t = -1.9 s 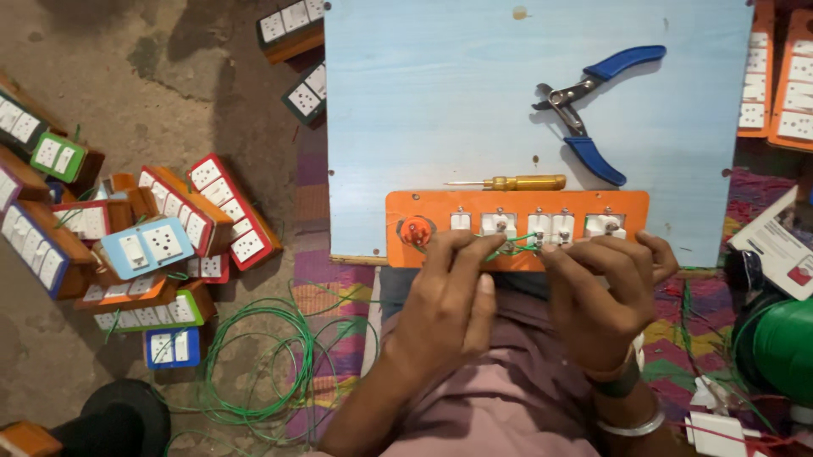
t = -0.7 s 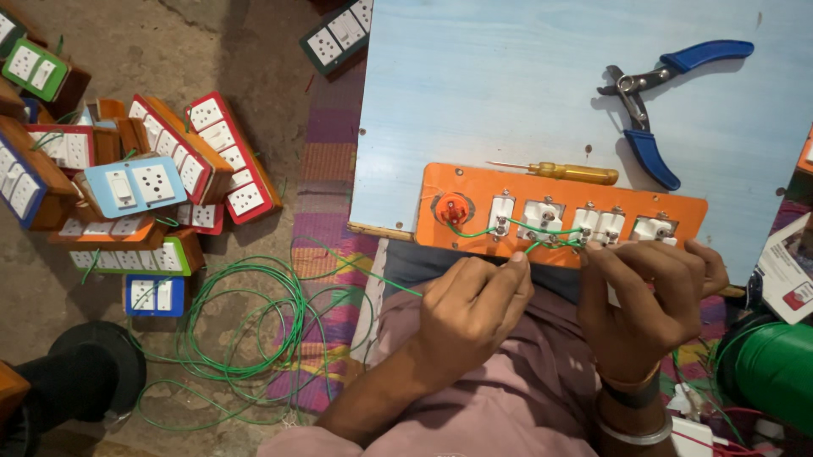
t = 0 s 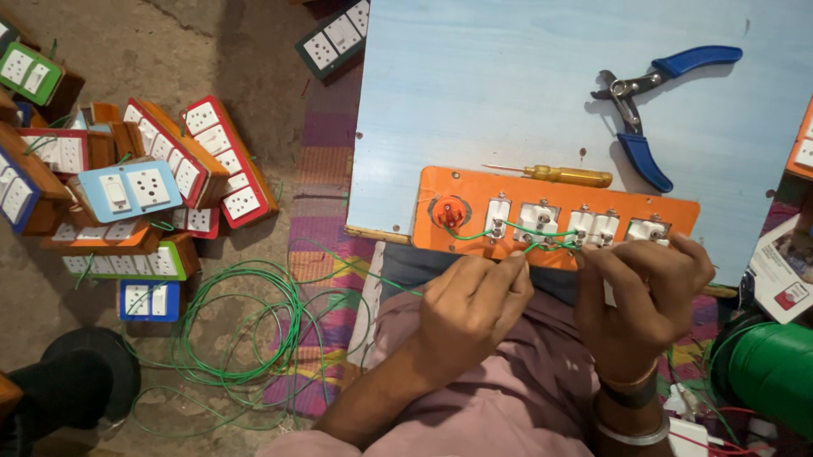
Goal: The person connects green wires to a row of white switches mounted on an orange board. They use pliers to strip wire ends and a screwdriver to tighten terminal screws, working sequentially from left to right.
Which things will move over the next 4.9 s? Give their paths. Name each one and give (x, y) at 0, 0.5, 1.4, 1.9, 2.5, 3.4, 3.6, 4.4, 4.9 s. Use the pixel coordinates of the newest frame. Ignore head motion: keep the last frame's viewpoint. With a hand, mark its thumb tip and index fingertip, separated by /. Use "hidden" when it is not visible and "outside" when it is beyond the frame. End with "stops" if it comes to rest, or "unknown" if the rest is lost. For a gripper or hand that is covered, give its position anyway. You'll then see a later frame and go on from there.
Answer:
yellow-handled screwdriver: (550, 174) (550, 174) (550, 174) (550, 174) (541, 167) (613, 280) (599, 281) (573, 288) (581, 288)
long green wire: (528, 249) (535, 242) (542, 244) (560, 236) (557, 236) (559, 239) (562, 239) (558, 235) (565, 233)
left hand: (525, 267)/(518, 257) (530, 259)/(526, 247) (533, 257)/(533, 241) (554, 256)/(550, 240) (534, 254)/(548, 230) (550, 247)/(548, 238) (546, 255)/(547, 245) (553, 251)/(546, 242) (545, 254)/(555, 234)
right hand: (578, 252)/(590, 254) (584, 248)/(588, 251) (590, 250)/(592, 251) (609, 192)/(613, 171) (548, 163)/(539, 151) (610, 271)/(620, 256) (607, 268)/(602, 248) (605, 275)/(594, 246) (609, 271)/(597, 241)

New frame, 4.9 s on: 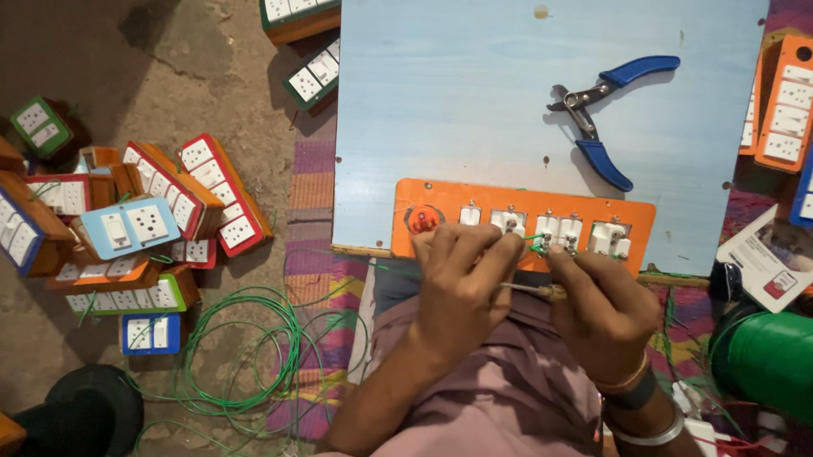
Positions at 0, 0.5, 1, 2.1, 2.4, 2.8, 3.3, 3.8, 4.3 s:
yellow-handled screwdriver: (550, 292) (605, 293) (573, 263) (533, 259) (531, 262) (529, 260) (527, 270) hidden hidden
long green wire: (528, 240) (524, 239) (521, 235) (521, 239) (522, 240) (520, 240) (523, 238) (528, 250) (401, 274)
right hand: (571, 273)/(556, 245) (620, 312)/(643, 273) (607, 276)/(644, 274) (543, 279)/(563, 241) (595, 279)/(604, 245) (589, 290)/(590, 259) (555, 285)/(569, 272) (580, 311)/(558, 280) (589, 301)/(566, 315)

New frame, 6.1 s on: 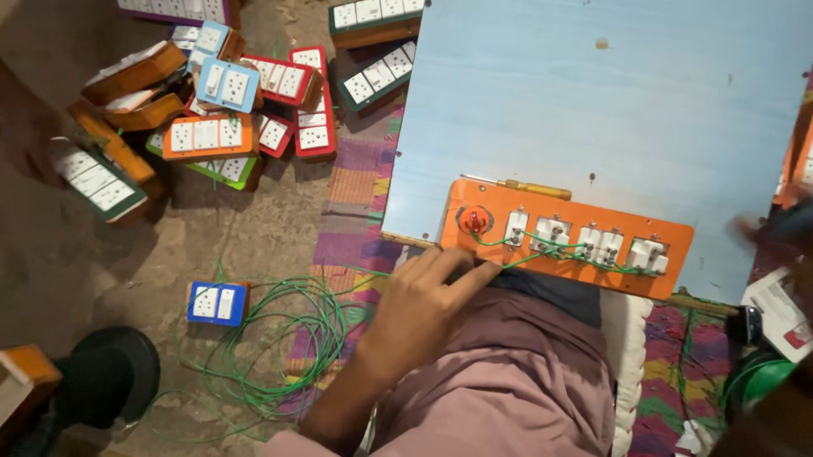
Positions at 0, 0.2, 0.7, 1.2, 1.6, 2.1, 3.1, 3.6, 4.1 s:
blue-handled wire stripping pliers: (777, 237) (565, 320) (491, 313) (486, 318) (479, 320) (480, 314) (494, 272) (491, 275) (491, 278)
long green wire: (507, 265) (482, 249) (472, 235) (480, 229) (483, 232) (486, 233) (506, 245) stops
left hand: (466, 293)/(495, 263) (459, 259)/(472, 241) (456, 238)/(454, 228) (465, 230)/(464, 218) (461, 232)/(471, 219) (468, 218)/(482, 210) (474, 233)/(488, 215) (474, 231)/(490, 215) (478, 236)/(495, 219)
right hand: (786, 307)/(789, 234) (601, 374)/(561, 292) (505, 359)/(472, 289) (494, 366)/(465, 296) (488, 364)/(468, 295) (498, 350)/(459, 289) (531, 279)/(460, 267) (521, 284)/(465, 266) (511, 285)/(469, 267)

